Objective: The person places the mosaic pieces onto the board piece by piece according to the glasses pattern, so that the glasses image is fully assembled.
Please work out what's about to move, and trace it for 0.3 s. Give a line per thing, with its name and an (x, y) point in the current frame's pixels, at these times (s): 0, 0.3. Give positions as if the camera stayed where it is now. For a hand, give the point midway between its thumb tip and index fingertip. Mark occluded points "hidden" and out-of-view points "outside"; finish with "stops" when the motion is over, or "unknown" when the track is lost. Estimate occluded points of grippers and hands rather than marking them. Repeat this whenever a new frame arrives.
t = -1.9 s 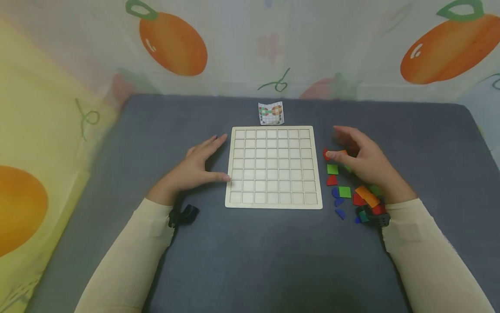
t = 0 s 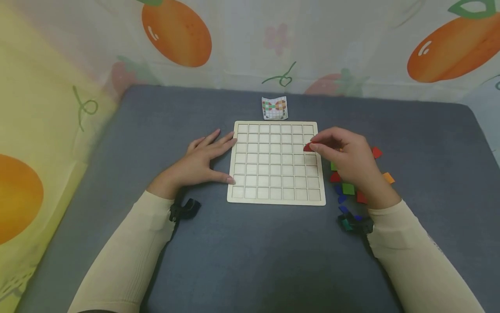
red quarter-circle tile: (309, 148) (283, 142)
right hand: (305, 145) (281, 140)

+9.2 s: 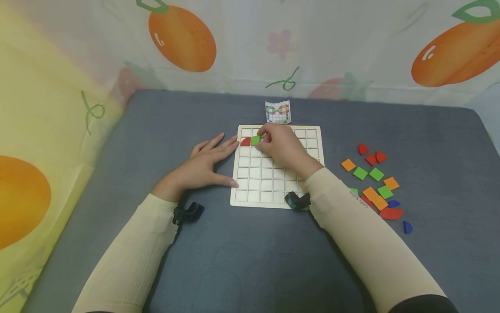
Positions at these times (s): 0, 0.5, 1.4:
right hand: (252, 141) (252, 138) (286, 124)

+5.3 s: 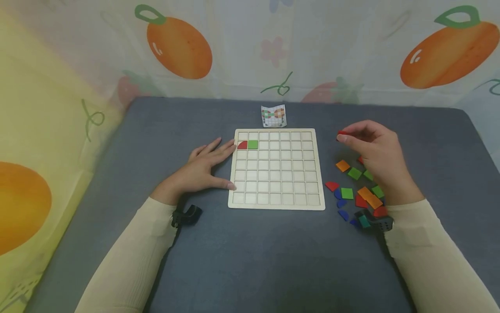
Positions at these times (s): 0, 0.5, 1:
red quarter-circle tile: (344, 133) (310, 128) (283, 132)
right hand: (333, 135) (305, 129) (280, 132)

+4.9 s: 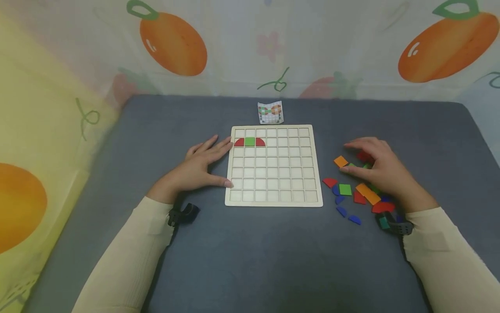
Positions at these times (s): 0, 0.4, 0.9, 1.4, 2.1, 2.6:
orange square tile: (341, 162) (341, 162) (342, 161) (348, 153) (328, 147) (290, 141)
right hand: (338, 159) (335, 164) (337, 162) (344, 154) (322, 148) (287, 142)

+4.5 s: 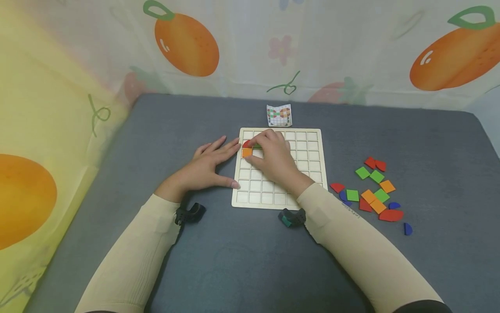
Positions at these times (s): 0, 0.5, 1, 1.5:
right hand: (242, 152) (244, 152) (244, 154) (246, 132)

